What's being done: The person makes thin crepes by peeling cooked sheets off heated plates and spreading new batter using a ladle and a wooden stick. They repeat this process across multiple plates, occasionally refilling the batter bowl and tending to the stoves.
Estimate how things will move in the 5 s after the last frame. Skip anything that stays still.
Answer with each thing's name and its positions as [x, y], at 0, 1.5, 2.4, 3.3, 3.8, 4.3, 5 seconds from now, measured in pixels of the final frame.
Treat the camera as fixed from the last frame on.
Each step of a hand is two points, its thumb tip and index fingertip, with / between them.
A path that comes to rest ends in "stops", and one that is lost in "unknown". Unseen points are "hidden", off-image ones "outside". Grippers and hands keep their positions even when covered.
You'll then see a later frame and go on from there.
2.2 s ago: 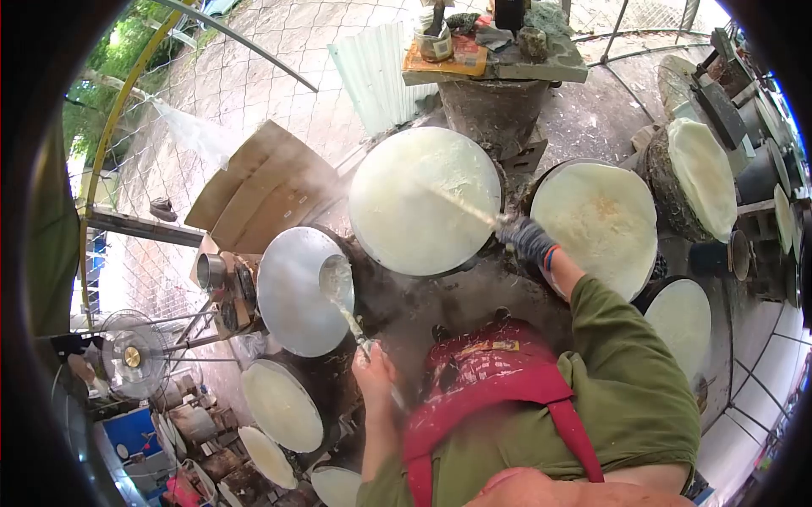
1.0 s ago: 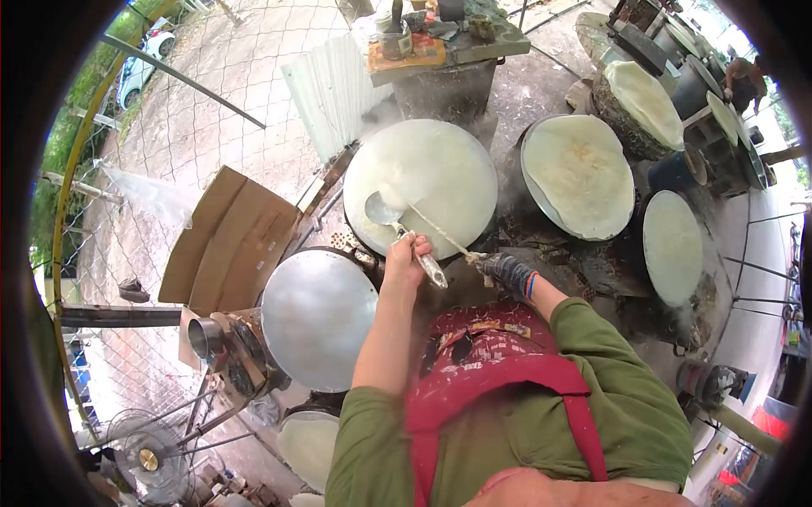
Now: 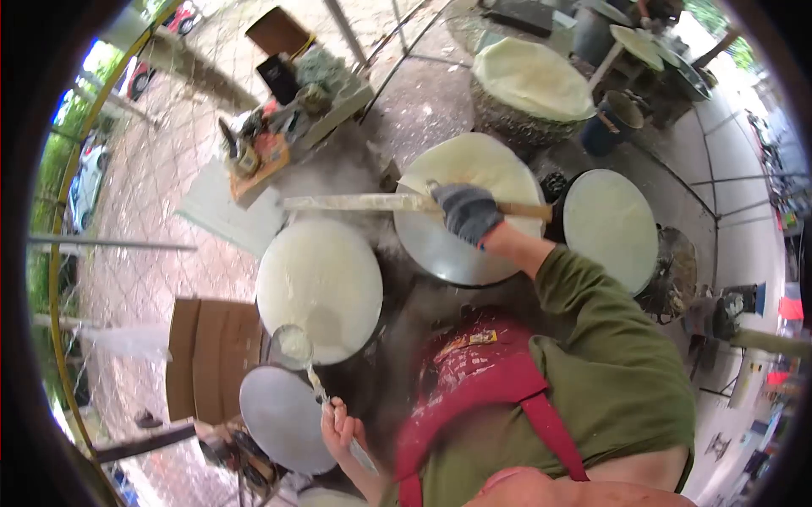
metal ladle: [315, 380] outside outside outside outside outside [371, 389]
long wooden stick: [412, 203] [522, 134] outside outside outside [512, 462] [489, 241]
thin round crepe: [472, 175] [532, 77] stops
left hand: [321, 409]/[336, 401] outside outside outside outside outside [374, 418]/[403, 406]
right hand: [445, 204]/[434, 189] [521, 169]/[528, 150] outside [597, 495]/[586, 499] [572, 481]/[559, 481] [567, 439]/[551, 436] [539, 276]/[532, 258]

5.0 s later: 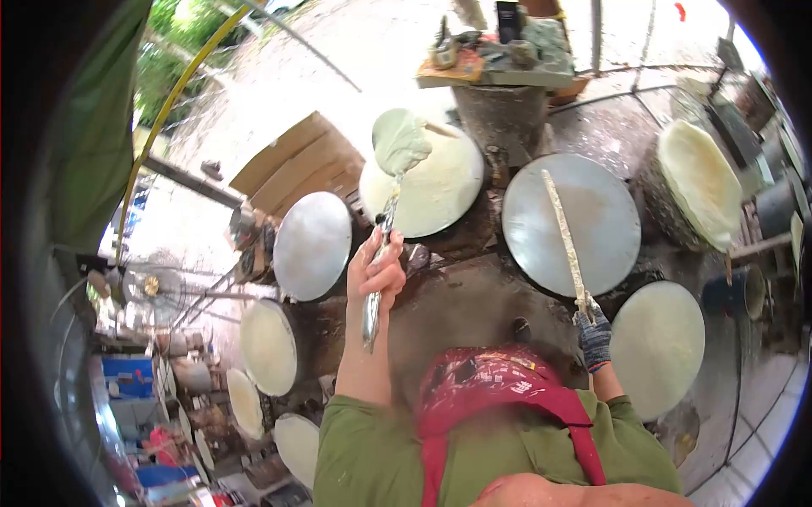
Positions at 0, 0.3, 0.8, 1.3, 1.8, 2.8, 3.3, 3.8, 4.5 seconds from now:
metal ladle: [391, 209] [281, 213] [290, 231] [245, 252] [249, 277] [257, 312] [270, 327] [274, 323] [297, 307]
long wooden stick: [568, 251] [497, 235] [311, 218] [320, 236] [308, 224] [290, 241] [298, 218] [292, 240] [306, 254]
left hand: [371, 233]/[396, 238] [278, 225]/[295, 230] [294, 247]/[289, 246] [255, 263]/[252, 263] [260, 291]/[264, 291] [270, 315]/[272, 318] [280, 331]/[283, 333] [282, 327]/[286, 330] [303, 325]/[303, 331]
right hand: [579, 314]/[586, 296] [523, 291]/[526, 273] [329, 244]/[337, 232] [328, 249]/[330, 249] [319, 235]/[328, 227] [309, 231]/[314, 232] [313, 208]/[315, 208] [309, 218]/[315, 219] [325, 231]/[326, 233]

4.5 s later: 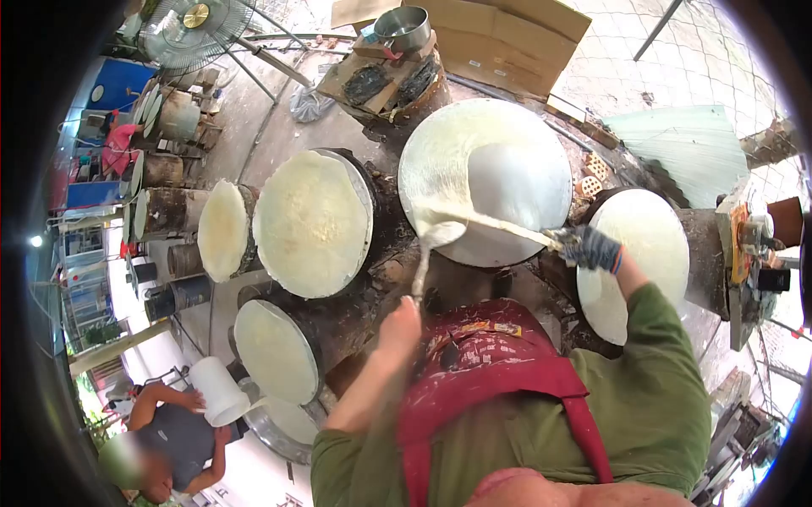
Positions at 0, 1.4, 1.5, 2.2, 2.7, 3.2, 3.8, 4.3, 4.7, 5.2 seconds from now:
metal ladle: [422, 266] [340, 316] [353, 318] [406, 304] [384, 320] [408, 308] [416, 245] [444, 216] [411, 256] [283, 339]
long wooden stick: [501, 226] [503, 225] [532, 208] [539, 204] [497, 160] [563, 231] [535, 196] [493, 246] [520, 233] [464, 237]
left hand: [417, 306]/[409, 307] [359, 345]/[367, 341] [372, 348]/[381, 346] [420, 343]/[425, 343] [403, 357]/[408, 356] [422, 343]/[429, 343] [423, 273]/[429, 281] [460, 228]/[459, 235] [399, 273]/[408, 275] [285, 357]/[299, 363]
right hand: [561, 255]/[550, 241] [525, 280]/[531, 278] [547, 259]/[548, 257] [555, 254]/[561, 254] [523, 204]/[534, 198] [562, 265]/[555, 274] [551, 245]/[549, 239] [492, 304]/[493, 291] [528, 275]/[525, 275] [502, 282]/[499, 273]

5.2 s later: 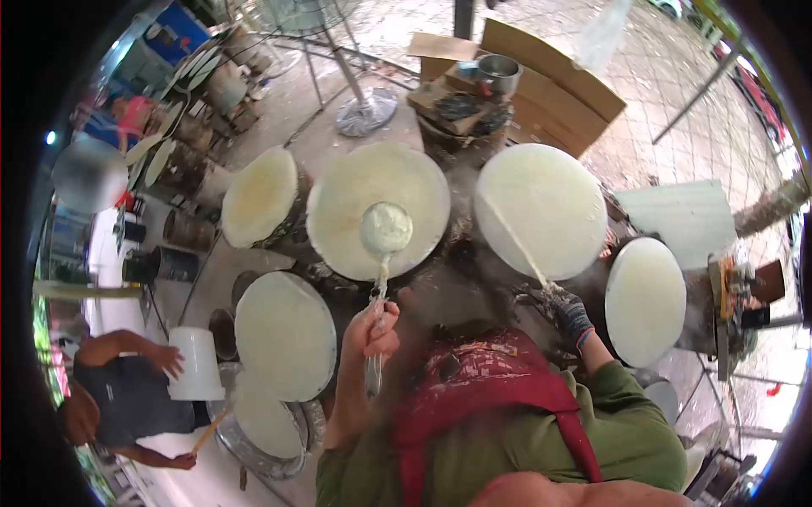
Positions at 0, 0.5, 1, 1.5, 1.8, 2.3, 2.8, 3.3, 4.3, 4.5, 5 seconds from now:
metal ladle: [382, 279] [299, 372] [281, 436] [252, 444] [252, 448] [255, 459] [261, 424] [287, 451] [189, 476] [212, 445] [321, 259]
long wooden stick: [523, 251] [413, 139] [328, 147] [161, 162] [199, 243] [252, 219] [287, 374] [323, 444] [319, 412] [338, 389] [449, 245]
thin round crepe: [378, 205] [378, 205] [355, 211] [258, 162] [223, 193] [252, 199] [260, 197] stops
left hand: [374, 302]/[393, 309] [304, 400]/[315, 390] [292, 459]/[297, 449] [263, 461]/[269, 453] [265, 466]/[266, 454] [266, 477]/[268, 469] [265, 436]/[267, 438] [288, 459]/[298, 465] [203, 482]/[211, 480] [217, 455]/[227, 459] [319, 273]/[335, 279]
right hand: [550, 293]/[547, 286] [421, 179]/[441, 146] [359, 169]/[355, 147] [192, 142]/[185, 137] [209, 219]/[203, 218] [265, 201]/[256, 199] [316, 410]/[315, 397] [356, 472]/[354, 458] [370, 461]/[368, 444] [383, 446]/[384, 428] [478, 308]/[482, 290]

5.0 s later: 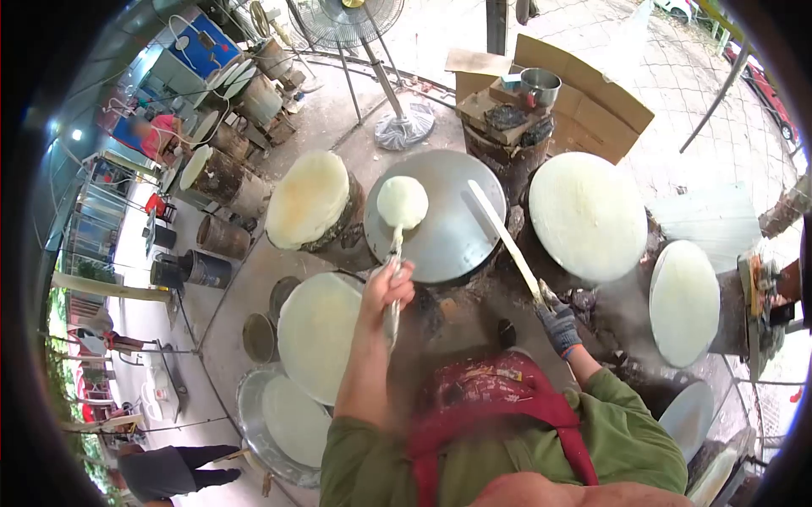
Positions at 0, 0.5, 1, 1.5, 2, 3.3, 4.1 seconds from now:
metal ladle: [396, 247] [412, 192] [337, 241] [331, 293] [349, 291] [360, 258] [334, 296]
long wooden stick: [510, 245] [476, 202] [447, 195] [464, 172] [426, 193] [453, 189] [410, 274]
left hand: [392, 261]/[410, 268] [425, 204]/[420, 210] [350, 264]/[353, 263] [353, 311]/[358, 313] [372, 302]/[378, 311] [377, 279]/[373, 288] [360, 331]/[363, 328]
right hand: [538, 305]/[541, 288] [491, 235]/[495, 233] [478, 223]/[480, 219] [487, 198]/[486, 199] [466, 200]/[467, 205] [479, 182]/[476, 183] [416, 273]/[411, 280]

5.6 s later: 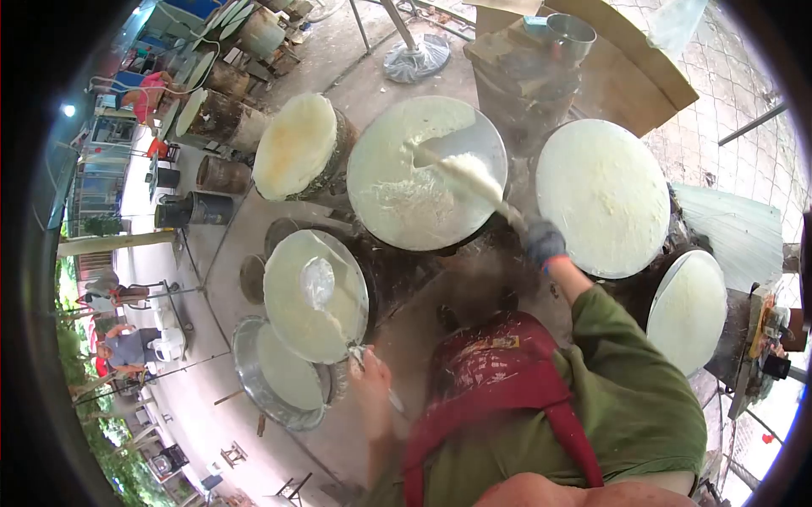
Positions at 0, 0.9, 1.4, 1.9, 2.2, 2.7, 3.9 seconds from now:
metal ladle: [341, 333] [344, 313] [368, 288] [392, 182] [398, 219] [329, 269] [277, 451]
long wooden stick: [476, 185] [472, 158] [477, 194] [495, 191] [468, 212] [445, 218] [249, 267]
thin round crepe: [315, 297] [315, 297] [315, 297] [315, 297] [315, 297] [315, 297] [303, 309]
left hand: [365, 351]/[373, 348] [367, 337]/[376, 338] [388, 315]/[398, 317] [403, 192]/[406, 202] [416, 223]/[415, 227] [327, 308]/[339, 306] [289, 471]/[288, 463]
right hand: [515, 223]/[517, 219] [489, 206]/[494, 201] [510, 216]/[508, 223] [507, 256]/[507, 249] [474, 254]/[473, 258] [490, 246]/[489, 235] [286, 270]/[281, 250]

